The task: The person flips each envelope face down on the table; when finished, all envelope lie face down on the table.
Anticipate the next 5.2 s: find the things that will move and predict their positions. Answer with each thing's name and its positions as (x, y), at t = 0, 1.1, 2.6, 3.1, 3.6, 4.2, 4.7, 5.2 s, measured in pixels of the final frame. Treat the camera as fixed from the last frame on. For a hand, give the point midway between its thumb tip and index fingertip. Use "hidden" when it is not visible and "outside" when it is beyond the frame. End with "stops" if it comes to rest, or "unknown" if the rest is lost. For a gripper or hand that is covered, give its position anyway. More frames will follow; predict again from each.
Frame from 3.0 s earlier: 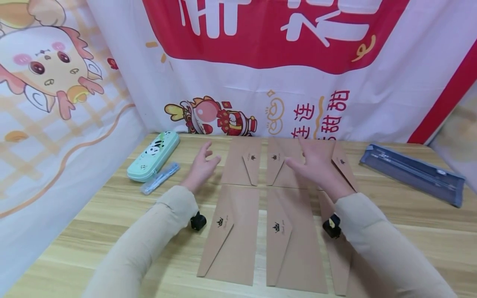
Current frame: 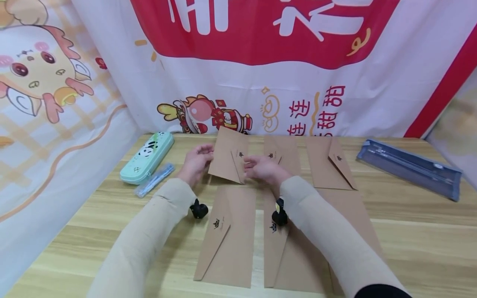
brown paper envelope: (230, 155) (238, 154) (242, 145) (241, 143) (237, 134) (236, 134) (238, 151) (238, 158)
left hand: (210, 150) (233, 136) (236, 136) (235, 139) (218, 152) (217, 152) (216, 165) (215, 170)
right hand: (240, 167) (238, 169) (231, 158) (245, 151) (250, 149) (249, 148) (250, 167) (249, 174)

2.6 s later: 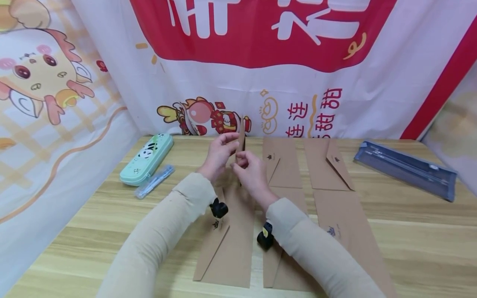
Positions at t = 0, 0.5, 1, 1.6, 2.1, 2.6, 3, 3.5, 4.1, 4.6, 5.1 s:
brown paper envelope: (241, 147) (240, 144) (236, 135) (235, 135) (237, 153) (237, 159) stops
left hand: (235, 137) (234, 140) (218, 153) (216, 153) (215, 166) (214, 171) (215, 172) (218, 164) (249, 159) (260, 165) (262, 170)
right hand: (230, 159) (244, 152) (249, 150) (247, 150) (249, 168) (248, 175) (248, 177) (255, 168) (278, 162) (293, 166) (294, 171)

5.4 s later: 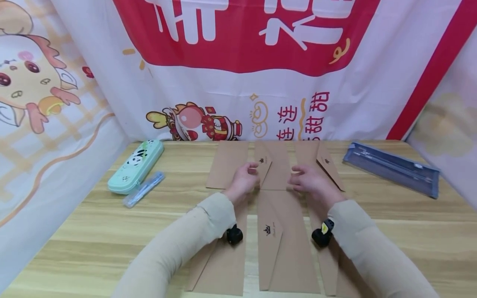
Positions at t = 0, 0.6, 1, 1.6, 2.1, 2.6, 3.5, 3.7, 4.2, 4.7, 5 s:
brown paper envelope: (273, 166) (270, 162) (261, 160) (253, 157) (260, 155) (265, 156) (265, 154) (265, 154) (268, 154) (271, 140) (274, 139)
left hand: (255, 173) (252, 169) (243, 167) (238, 159) (254, 152) (261, 151) (264, 151) (265, 151) (263, 154) (254, 161) (254, 162)
right hand: (286, 174) (284, 173) (273, 175) (262, 176) (262, 177) (263, 173) (262, 164) (263, 164) (279, 161) (288, 158) (291, 159)

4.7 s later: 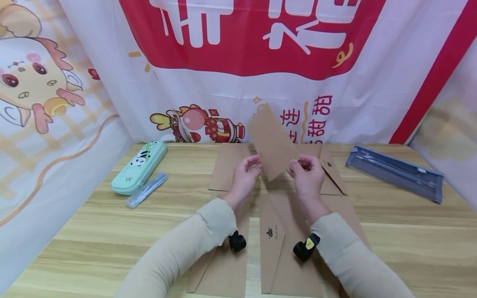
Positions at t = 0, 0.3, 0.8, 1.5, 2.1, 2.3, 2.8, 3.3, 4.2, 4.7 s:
brown paper envelope: (274, 142) (277, 141) (277, 143) (279, 162) (275, 165) stops
left hand: (256, 163) (257, 164) (258, 164) (257, 173) (254, 180) (254, 182) (252, 180) (257, 174) (296, 171) (302, 179)
right hand: (291, 161) (293, 162) (293, 164) (295, 174) (290, 180) (290, 181) (291, 182) (299, 177) (334, 167) (344, 177)

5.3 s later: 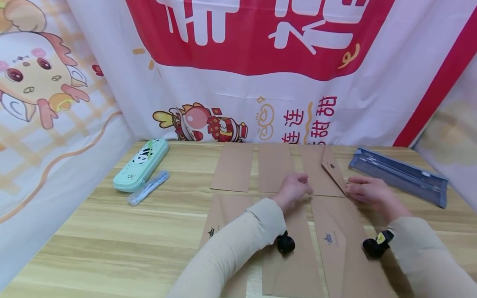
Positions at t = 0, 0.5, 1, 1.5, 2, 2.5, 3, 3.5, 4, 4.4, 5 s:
brown paper envelope: (323, 171) (320, 169) (312, 164) (305, 161) (305, 158) (309, 157) (309, 156) (309, 157) (313, 157) (313, 151) (324, 149)
left hand: (306, 184) (304, 181) (299, 172) (297, 165) (309, 160) (317, 160) (315, 159) (313, 155) (302, 155) (299, 165) (301, 173)
right hand: (342, 182) (338, 183) (327, 184) (312, 183) (307, 184) (312, 179) (309, 168) (312, 169) (318, 170) (327, 169) (339, 169)

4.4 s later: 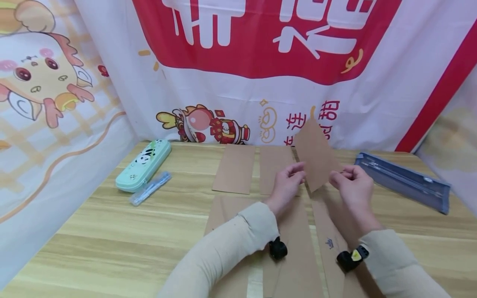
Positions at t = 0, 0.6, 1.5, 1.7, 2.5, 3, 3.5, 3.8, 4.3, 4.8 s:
brown paper envelope: (316, 154) (327, 152) (325, 162) (324, 166) (323, 172) stops
left hand: (301, 168) (304, 176) (306, 180) (306, 183) (302, 186) (304, 181) (296, 173) (275, 179) (227, 193) (201, 210)
right hand: (330, 172) (342, 173) (346, 182) (345, 185) (341, 190) (345, 187) (338, 184) (322, 191) (277, 207) (254, 219)

